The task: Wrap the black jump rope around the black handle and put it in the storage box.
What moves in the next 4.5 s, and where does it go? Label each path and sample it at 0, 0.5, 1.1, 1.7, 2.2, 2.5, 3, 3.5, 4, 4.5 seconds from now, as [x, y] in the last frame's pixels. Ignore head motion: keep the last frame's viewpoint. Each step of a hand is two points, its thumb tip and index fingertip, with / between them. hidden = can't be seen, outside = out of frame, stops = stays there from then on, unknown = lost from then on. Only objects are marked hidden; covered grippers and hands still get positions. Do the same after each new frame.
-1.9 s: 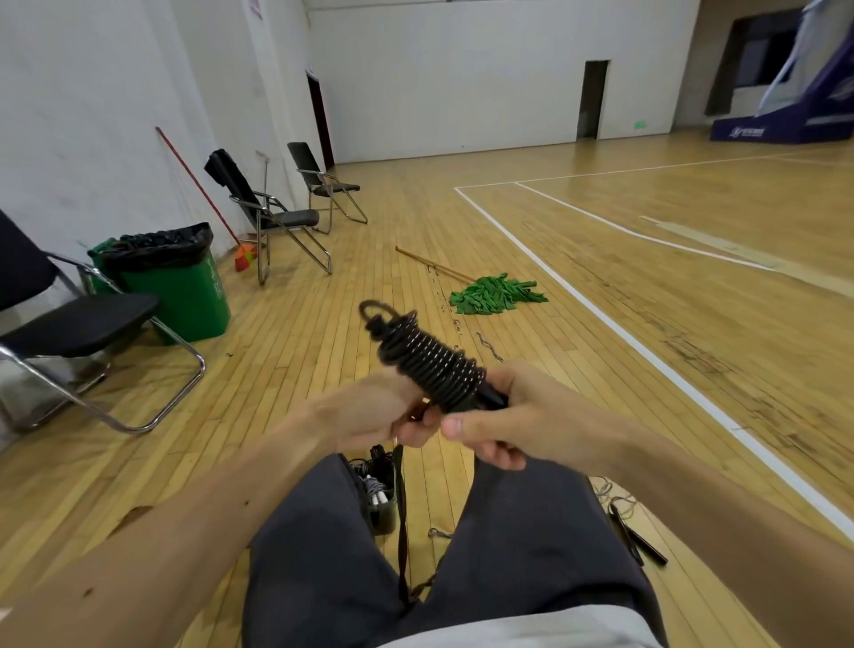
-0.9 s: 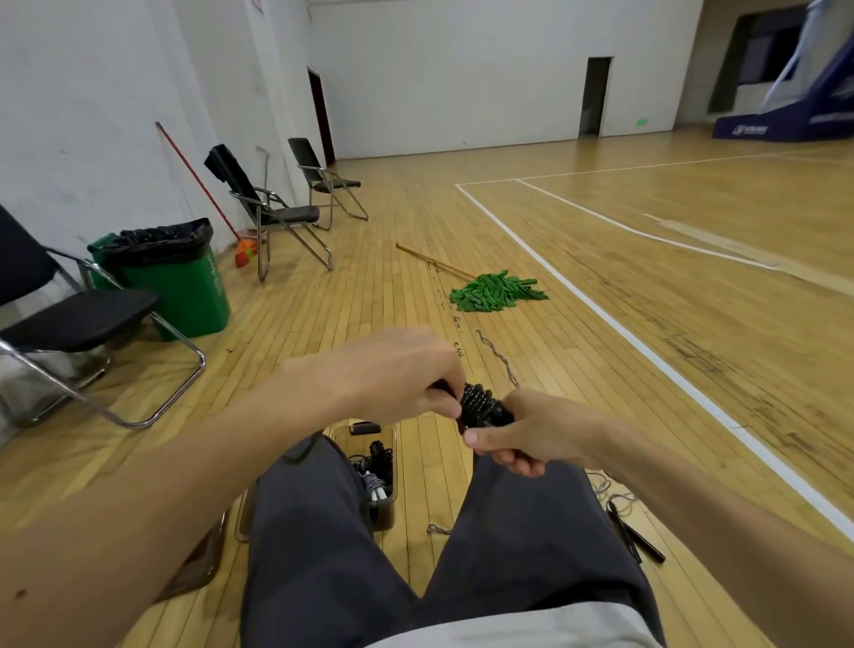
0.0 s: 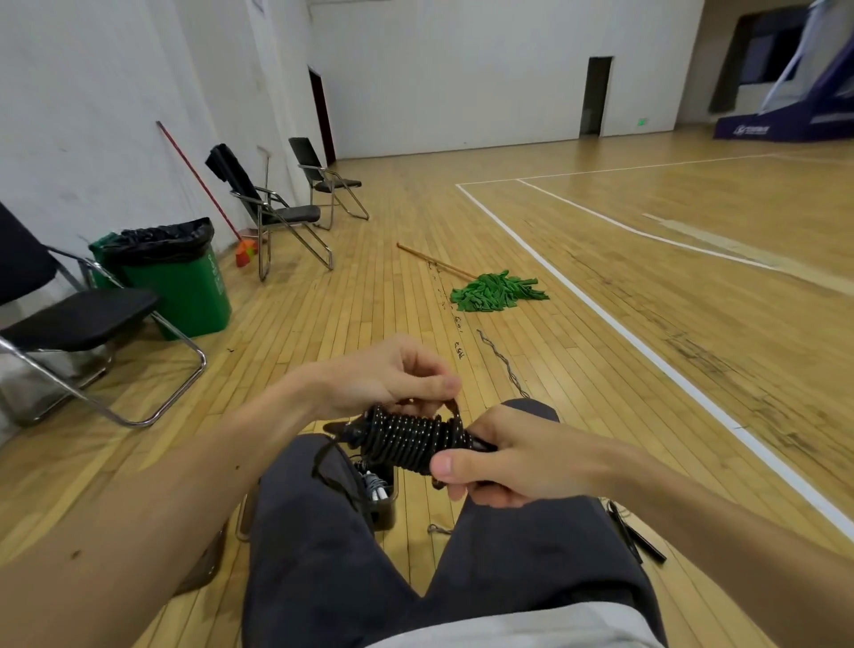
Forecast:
black jump rope with black handles: [411, 442] [476, 331] [470, 386] [424, 453] [435, 390] [459, 361] [423, 351] [308, 388] [287, 475] [289, 463]
left hand: [456, 389]/[443, 412] [445, 376]/[463, 400] [462, 408]/[435, 411] [479, 447]/[441, 414] [462, 382]/[451, 387] [454, 370]/[468, 371] [412, 343]/[436, 361] [306, 367]/[321, 382] [285, 458]/[289, 478] [286, 449]/[285, 452]
right hand: [425, 460]/[461, 494] [482, 346]/[481, 395] [457, 401]/[484, 437] [432, 461]/[489, 493] [460, 388]/[473, 452] [468, 361]/[475, 418] [424, 370]/[450, 366] [302, 369]/[332, 372] [279, 465]/[294, 463] [293, 466]/[292, 455]

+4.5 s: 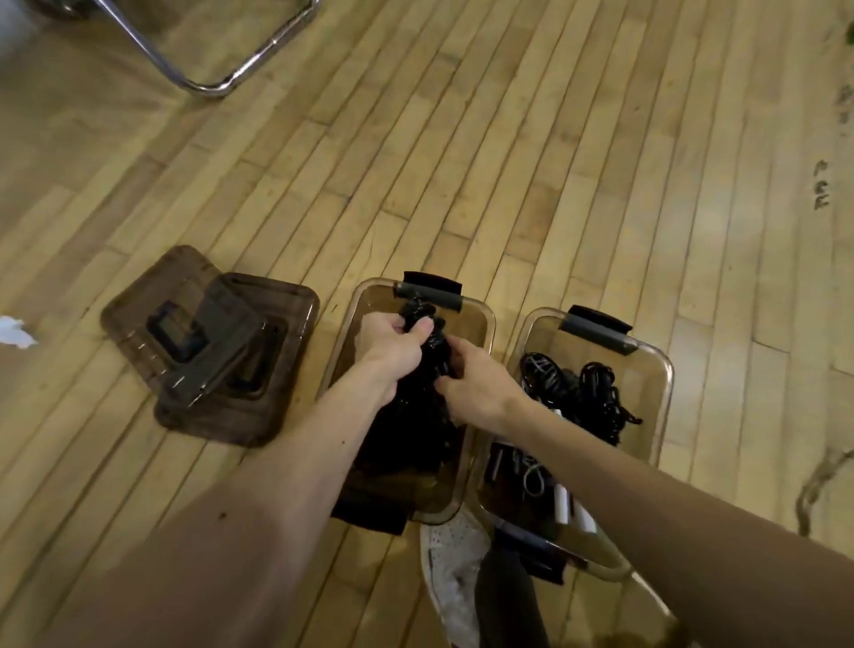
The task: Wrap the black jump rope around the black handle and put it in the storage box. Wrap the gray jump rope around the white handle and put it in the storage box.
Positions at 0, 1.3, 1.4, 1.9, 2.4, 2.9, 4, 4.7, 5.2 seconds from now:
left hand: [431, 318]/[427, 329] outside outside outside unknown
right hand: [438, 378]/[438, 334] outside outside outside unknown

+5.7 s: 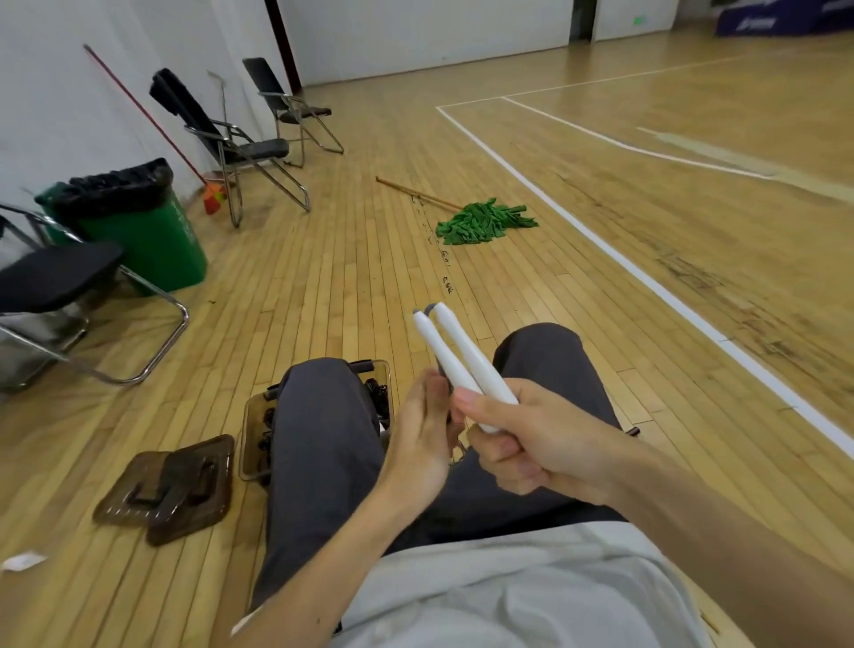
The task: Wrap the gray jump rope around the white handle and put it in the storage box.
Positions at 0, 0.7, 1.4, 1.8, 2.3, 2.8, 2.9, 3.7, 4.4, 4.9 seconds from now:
gray jump rope with white handles: [463, 363] [483, 438] [469, 465] [473, 451] [503, 343] [484, 387] [489, 405] [460, 388] [485, 345] [483, 377]
left hand: [448, 370]/[460, 402] [464, 450]/[436, 448] [495, 425]/[480, 454] [500, 401]/[476, 440] [486, 387]/[465, 442] [478, 404]/[462, 412] [483, 411]/[467, 408] [460, 374]/[462, 383] [454, 368]/[481, 382] [470, 419]/[454, 429]
right hand: [450, 393]/[457, 416] [468, 461]/[487, 465] [463, 484]/[527, 484] [464, 492]/[532, 478] [494, 343]/[533, 391] [465, 390]/[535, 420] [460, 409]/[537, 436] [461, 448]/[503, 448] [479, 380]/[504, 395] [482, 409]/[510, 414]

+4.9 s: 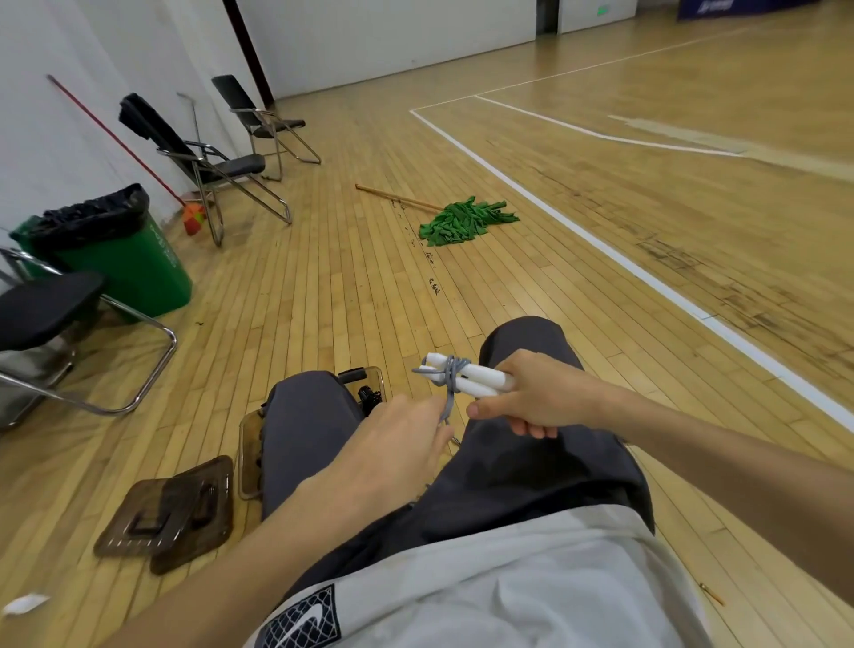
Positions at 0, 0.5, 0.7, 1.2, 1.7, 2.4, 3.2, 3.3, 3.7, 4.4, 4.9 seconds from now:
gray jump rope with white handles: [463, 375] [470, 405] [465, 418] [458, 422] [451, 404] [468, 341] [469, 360] [467, 369] [434, 413] [437, 434] [432, 391]
left hand: [453, 417]/[438, 429] [470, 395]/[453, 381] [483, 394]/[465, 386] [478, 381]/[473, 383] [468, 336]/[469, 375] [460, 358]/[471, 399] [471, 383]/[445, 387] [461, 382]/[434, 384] [458, 375]/[445, 378] [456, 373]/[452, 408] [444, 407]/[457, 439]
right hand: [465, 407]/[493, 409] [477, 440]/[514, 436] [482, 455]/[518, 441] [491, 477]/[527, 444] [477, 455]/[512, 440] [463, 382]/[485, 390] [452, 388]/[477, 407] [445, 393]/[468, 411] [432, 450]/[477, 451] [450, 481]/[499, 473] [444, 445]/[453, 448]

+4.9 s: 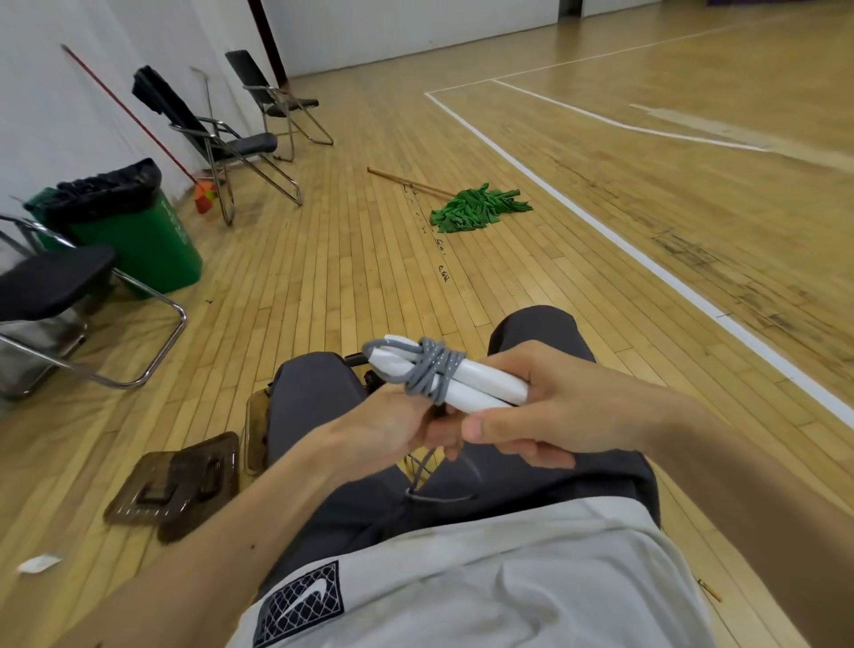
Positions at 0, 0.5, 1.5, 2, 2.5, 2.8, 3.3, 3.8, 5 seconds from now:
gray jump rope with white handles: [443, 374] [465, 338] [448, 403] [440, 452] [432, 388] [431, 367] [434, 358] [483, 325] [449, 426]
left hand: [454, 391]/[466, 424] [466, 372]/[460, 419] [472, 378]/[449, 378] [478, 396]/[465, 394] [459, 356]/[464, 362] [438, 345]/[449, 371] [426, 366]/[453, 373] [453, 374]/[475, 394] [486, 408]/[457, 384]
right hand: [455, 428]/[463, 432] [476, 384]/[501, 382] [459, 432]/[491, 424] [467, 491]/[517, 475] [450, 448]/[485, 446] [441, 417]/[438, 426] [437, 395]/[447, 408] [477, 351]/[485, 358] [468, 459]/[497, 454]

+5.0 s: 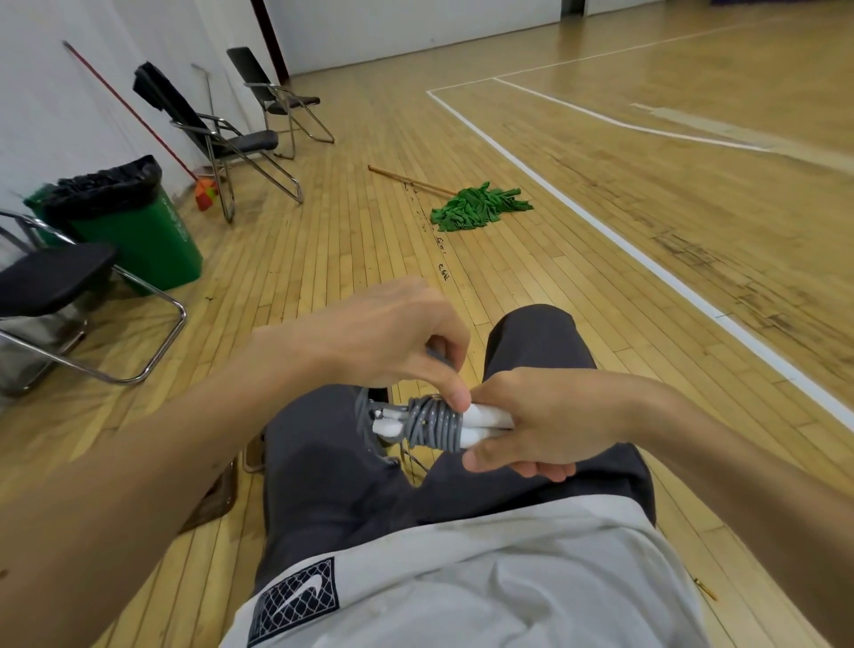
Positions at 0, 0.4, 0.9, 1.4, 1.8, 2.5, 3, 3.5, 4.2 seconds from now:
gray jump rope with white handles: [444, 424] [446, 438] [435, 397] [432, 370] [445, 362] [471, 341] [454, 416] [438, 427] [424, 358]
left hand: [482, 405]/[453, 382] [499, 391]/[473, 386] [478, 331]/[462, 378] [452, 363]/[448, 410] [453, 380]/[474, 416] [469, 390]/[443, 420] [498, 377]/[464, 376] [489, 357]/[483, 370] [439, 384]/[448, 368]
right hand: [464, 456]/[493, 452] [465, 474]/[501, 466] [452, 454]/[464, 456] [448, 426]/[451, 427] [457, 392]/[460, 392] [479, 369]/[485, 371] [482, 442]/[502, 446] [469, 460]/[496, 459] [439, 395]/[467, 368]

